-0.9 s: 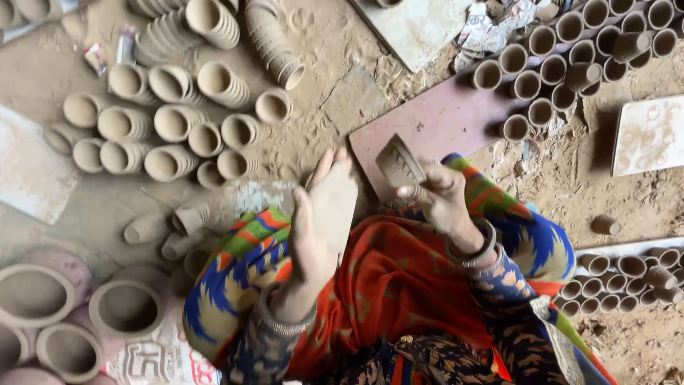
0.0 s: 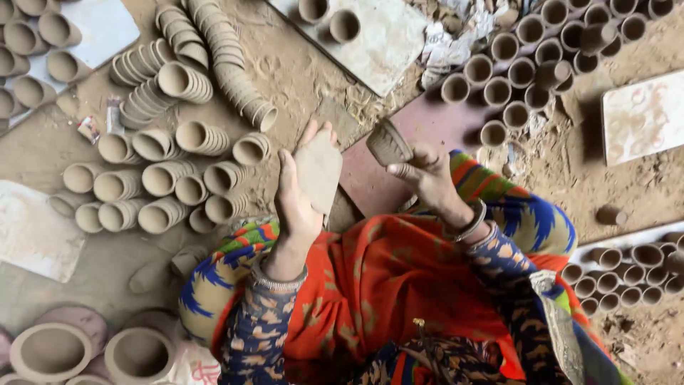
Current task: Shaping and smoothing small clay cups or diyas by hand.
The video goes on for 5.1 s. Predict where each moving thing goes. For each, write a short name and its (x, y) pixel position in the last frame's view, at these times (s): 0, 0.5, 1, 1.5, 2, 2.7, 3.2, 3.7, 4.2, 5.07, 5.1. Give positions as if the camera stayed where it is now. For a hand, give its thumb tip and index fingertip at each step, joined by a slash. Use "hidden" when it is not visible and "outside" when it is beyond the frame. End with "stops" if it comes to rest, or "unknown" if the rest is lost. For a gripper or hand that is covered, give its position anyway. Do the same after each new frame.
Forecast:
small ribbed clay cup: (389, 145) (386, 184) (375, 187) (364, 189) (359, 193) (354, 198) (358, 197) (362, 196) (350, 189) (344, 172) (342, 171)
flat clay-coated smoothing pad: (320, 173) (330, 216) (328, 194) (341, 195) (320, 203) (323, 208) (324, 211) (326, 201) (327, 191) (331, 180) (328, 181)
left hand: (278, 155)/(314, 124) (376, 212)/(363, 167) (383, 187)/(375, 155) (321, 174)/(353, 152) (370, 190)/(359, 153) (333, 181)/(328, 138) (394, 210)/(379, 171) (339, 175)/(333, 140) (306, 177)/(329, 137) (295, 168)/(325, 132) (295, 168)/(328, 134)
right hand: (390, 169)/(394, 165) (379, 197)/(374, 182) (378, 199)/(374, 187) (372, 213)/(364, 198) (367, 218)/(358, 208) (362, 212)/(361, 208) (364, 202)/(358, 195) (364, 210)/(365, 205) (367, 209)/(360, 199) (371, 171)/(352, 150) (368, 171)/(350, 149)

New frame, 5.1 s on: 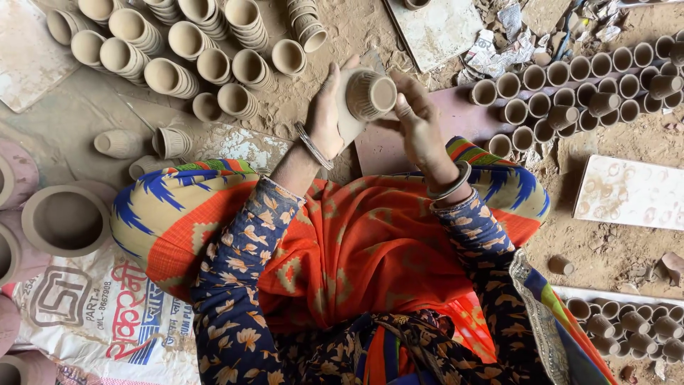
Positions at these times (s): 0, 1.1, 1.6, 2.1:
flat clay-coated smoothing pad: (353, 104) (403, 105) (388, 108) hidden
left hand: (332, 67)/(367, 61) (457, 181)/(495, 121) (457, 169)/(480, 155) (428, 159)/(449, 146)
right hand: (399, 98)/(387, 76) (393, 130)/(403, 100) (412, 115)/(406, 109) (393, 115)/(387, 110)

